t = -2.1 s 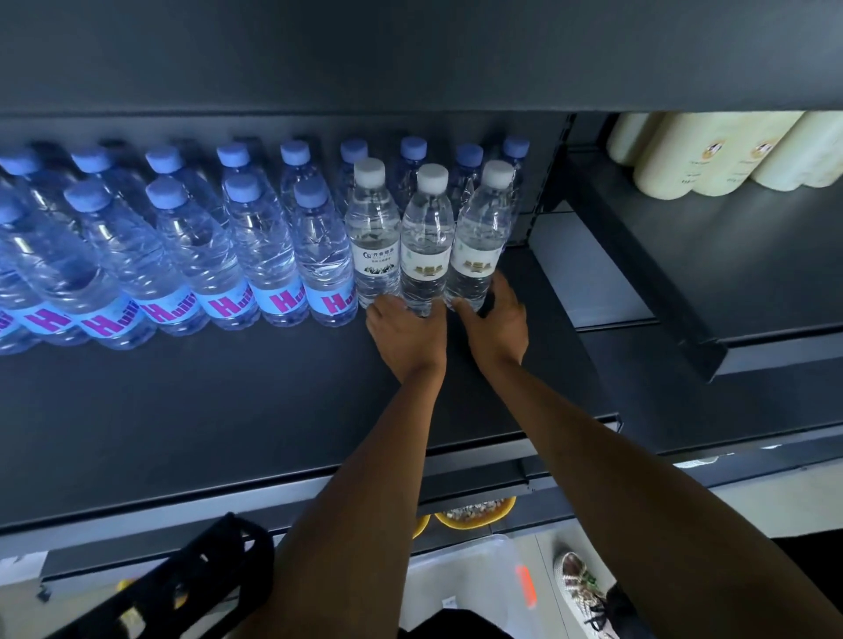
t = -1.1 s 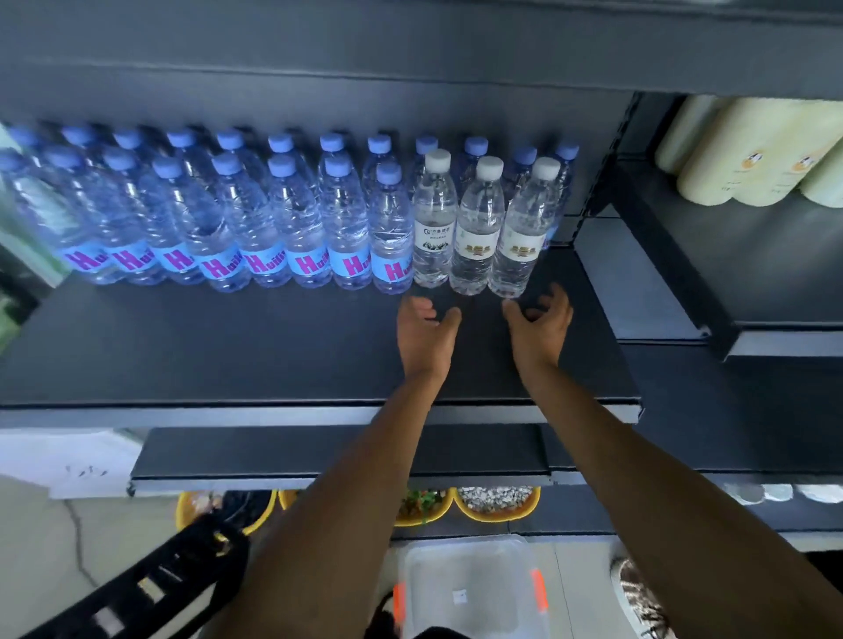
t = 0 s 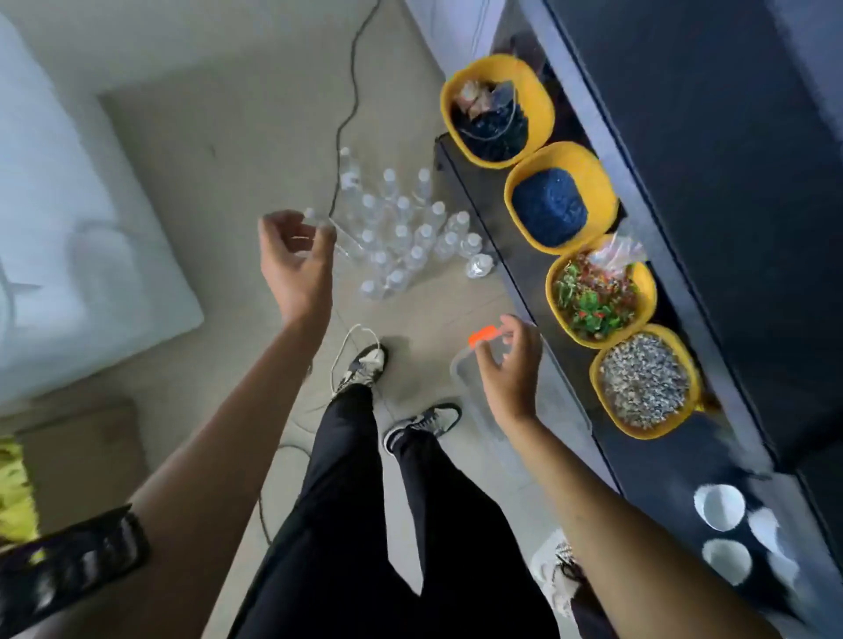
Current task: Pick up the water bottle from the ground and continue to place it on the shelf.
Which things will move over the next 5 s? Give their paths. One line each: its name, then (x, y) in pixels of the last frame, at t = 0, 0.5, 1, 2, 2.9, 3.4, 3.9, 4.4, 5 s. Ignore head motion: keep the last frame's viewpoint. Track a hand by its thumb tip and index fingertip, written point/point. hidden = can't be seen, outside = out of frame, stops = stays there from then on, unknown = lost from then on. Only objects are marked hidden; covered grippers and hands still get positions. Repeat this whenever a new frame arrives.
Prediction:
white-capped clear water bottle: (371, 289) (371, 289) (373, 281) hidden hidden outside outside outside outside
white-capped clear water bottle: (395, 281) (395, 281) (396, 276) hidden hidden hidden hidden hidden outside
left hand: (323, 234)/(302, 229) (353, 265)/(338, 262) (380, 288)/(370, 272) unknown
right hand: (477, 347)/(492, 324) (395, 294)/(410, 276) (390, 281)/(404, 267) unknown

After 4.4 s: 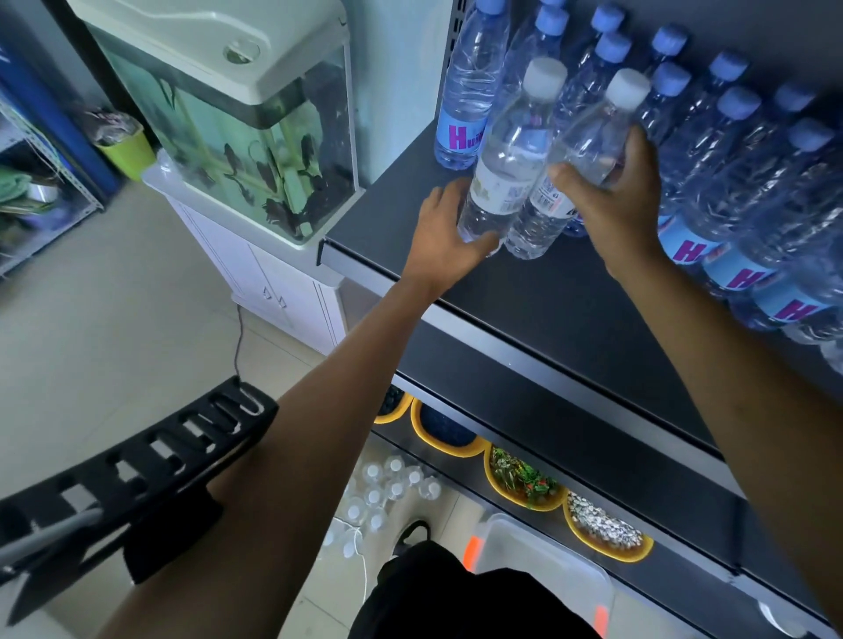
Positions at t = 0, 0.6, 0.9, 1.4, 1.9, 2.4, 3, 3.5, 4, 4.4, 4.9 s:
white-capped clear water bottle: (511, 161) (505, 167) (488, 158) (478, 155) (479, 157) (479, 156) (453, 133) (445, 114) (446, 111) (428, 108) (428, 108)
white-capped clear water bottle: (574, 169) (571, 178) (555, 181) (549, 179) (549, 178) (549, 177) (518, 160) (500, 135) (504, 127) (486, 129) (486, 129)
left hand: (497, 238)/(479, 198) (507, 238)/(473, 201) (500, 225)/(463, 193) (479, 215)/(435, 161) (497, 225)/(452, 180) (495, 222)/(447, 189) (461, 187)/(427, 158) (449, 167)/(419, 138) (447, 169)/(416, 138) (458, 172)/(406, 144) (414, 391)/(365, 358)
right hand: (557, 171)/(598, 137) (542, 230)/(569, 191) (509, 239)/(551, 197) (496, 232)/(546, 203) (496, 228)/(547, 201) (497, 232)/(542, 207) (473, 215)/(516, 195) (454, 187)/(502, 172) (447, 174)/(504, 180) (479, 226)/(523, 209) (501, 410)/(512, 380)

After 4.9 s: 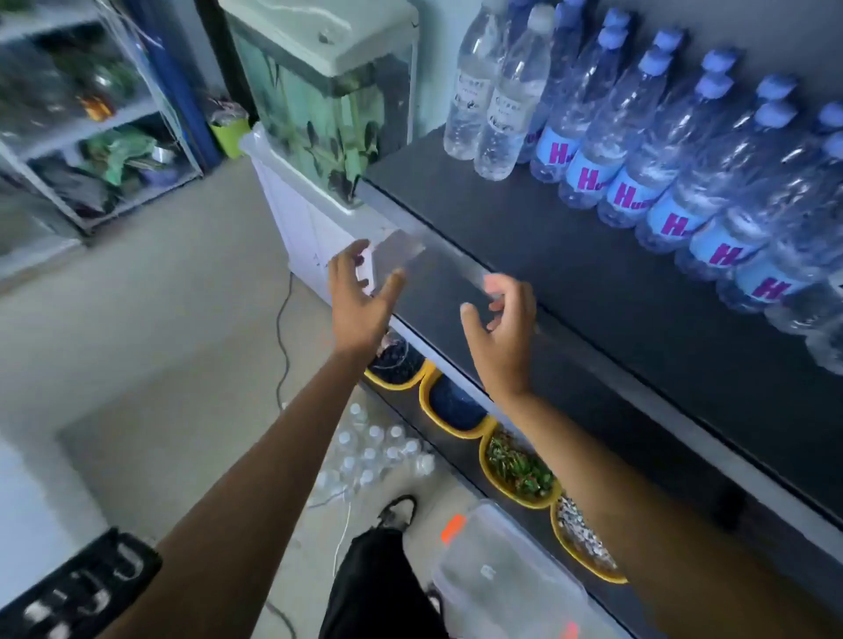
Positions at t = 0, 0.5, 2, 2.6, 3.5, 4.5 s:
white-capped clear water bottle: hidden hidden (326, 489) (387, 341) (559, 149) (559, 135)
white-capped clear water bottle: hidden hidden (361, 478) (460, 334) (611, 169) (612, 169)
left hand: (402, 268)/(371, 246) (313, 533)/(287, 523) (340, 488)/(321, 484) (404, 303)/(385, 310) (557, 128)/(560, 114) (537, 198)/(517, 177)
right hand: (473, 307)/(486, 283) (421, 530)/(428, 509) (356, 484)/(363, 468) (446, 322)/(473, 306) (619, 135)/(637, 129) (551, 210)/(605, 190)

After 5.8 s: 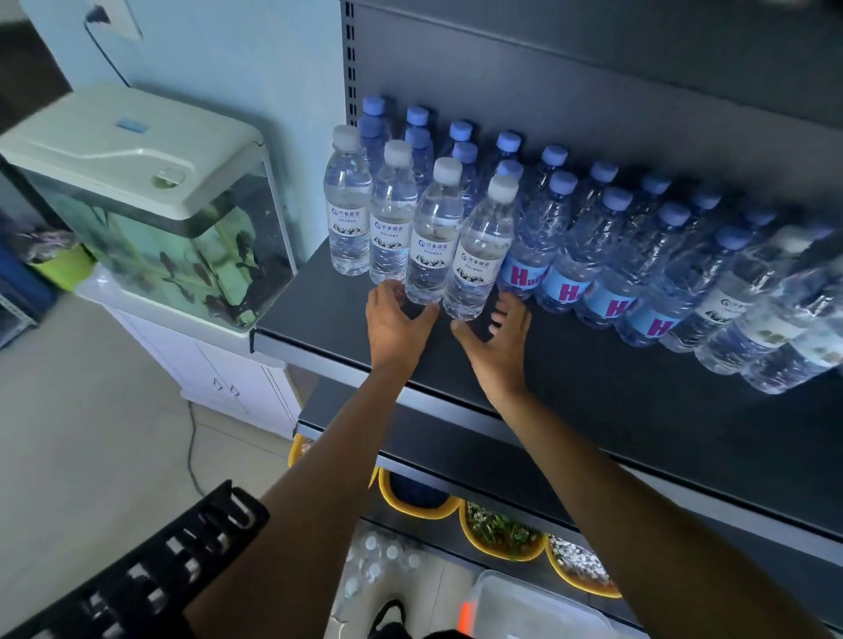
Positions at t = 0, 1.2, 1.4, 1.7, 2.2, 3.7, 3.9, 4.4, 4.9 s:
white-capped clear water bottle: hidden (368, 619) (368, 619) (373, 597) (381, 566) (627, 475) (611, 383) (528, 301) (527, 290)
white-capped clear water bottle: (411, 565) (411, 565) (411, 565) (411, 565) (411, 565) (681, 453) (662, 373) (577, 303) (581, 304)
left hand: (437, 305)/(406, 293) outside (370, 625)/(342, 630) (399, 573)/(377, 560) (396, 556)/(387, 552) (630, 366)/(587, 379) (615, 299)/(571, 334) (544, 260)/(528, 251) (527, 334)/(497, 298)
right hand: (451, 324)/(495, 292) (428, 628)/(431, 596) (422, 614)/(428, 586) (404, 584)/(421, 557) (408, 566)/(417, 554) (664, 380)/(669, 377) (649, 305)/(658, 298) (580, 259)/(585, 257) (566, 272)/(587, 262)

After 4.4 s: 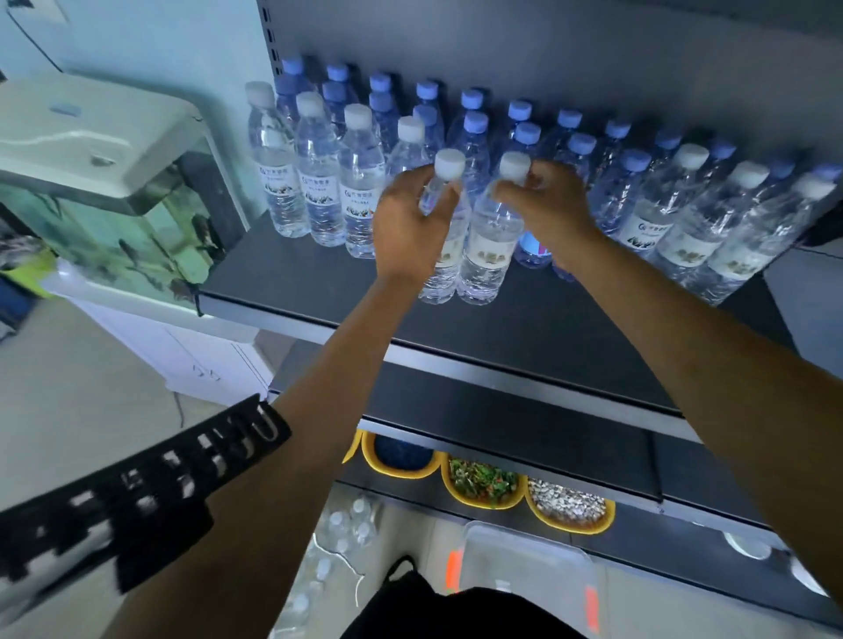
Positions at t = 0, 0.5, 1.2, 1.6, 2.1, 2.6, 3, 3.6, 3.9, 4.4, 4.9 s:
white-capped clear water bottle: (443, 231) (450, 226) (466, 228) (473, 237) (464, 229) (463, 219) (458, 214) (455, 207) stops
white-capped clear water bottle: (494, 232) (492, 230) (504, 235) (514, 232) (513, 230) (509, 226) (510, 220) (502, 208) (502, 210) (508, 203) (508, 203)
left hand: (453, 190)/(443, 185) (456, 270)/(428, 239) (481, 278)/(434, 269) (468, 283)/(456, 259) (476, 284)/(430, 258) (454, 276)/(426, 256) (453, 269)/(428, 263) (446, 262)/(426, 263) (448, 264)/(426, 268) (387, 426)/(374, 431) outside
right hand: (493, 189)/(499, 187) (478, 201)/(500, 191) (497, 195)/(526, 190) (526, 215)/(536, 187) (528, 218)/(535, 195) (498, 244)/(538, 217) (476, 282)/(509, 260) (467, 267)/(504, 259) (468, 276)/(509, 263) (459, 437)/(461, 407) (415, 601)/(412, 576)

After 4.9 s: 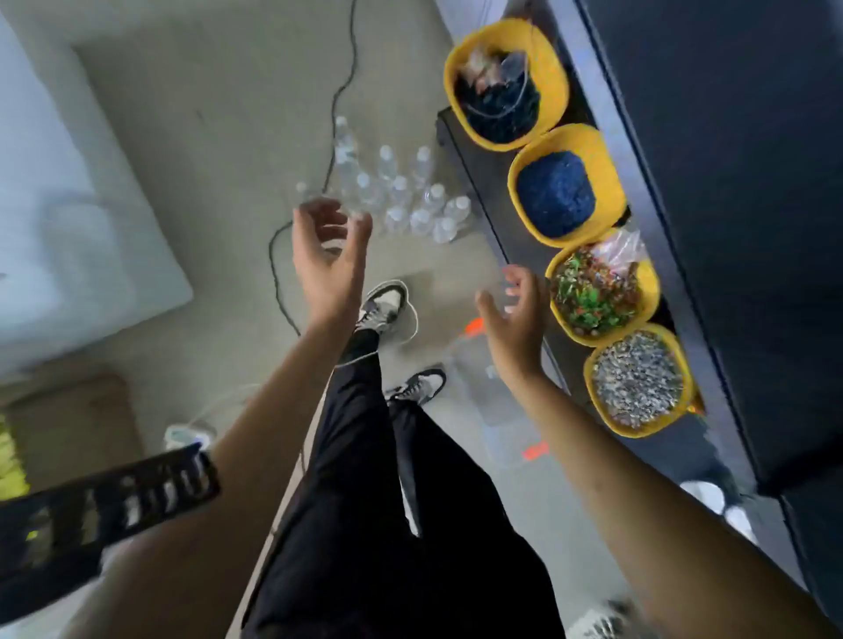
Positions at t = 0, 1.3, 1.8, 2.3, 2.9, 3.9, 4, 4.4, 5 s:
white-capped clear water bottle: (396, 220) (402, 233) (500, 157) hidden hidden outside hidden outside outside
white-capped clear water bottle: (445, 229) (455, 242) (557, 188) hidden hidden hidden hidden hidden hidden
left hand: (362, 218)/(343, 220) (411, 238)/(397, 224) (535, 158)/(508, 135) unknown
right hand: (478, 295)/(494, 276) (443, 242)/(461, 233) (542, 185)/(576, 170) unknown

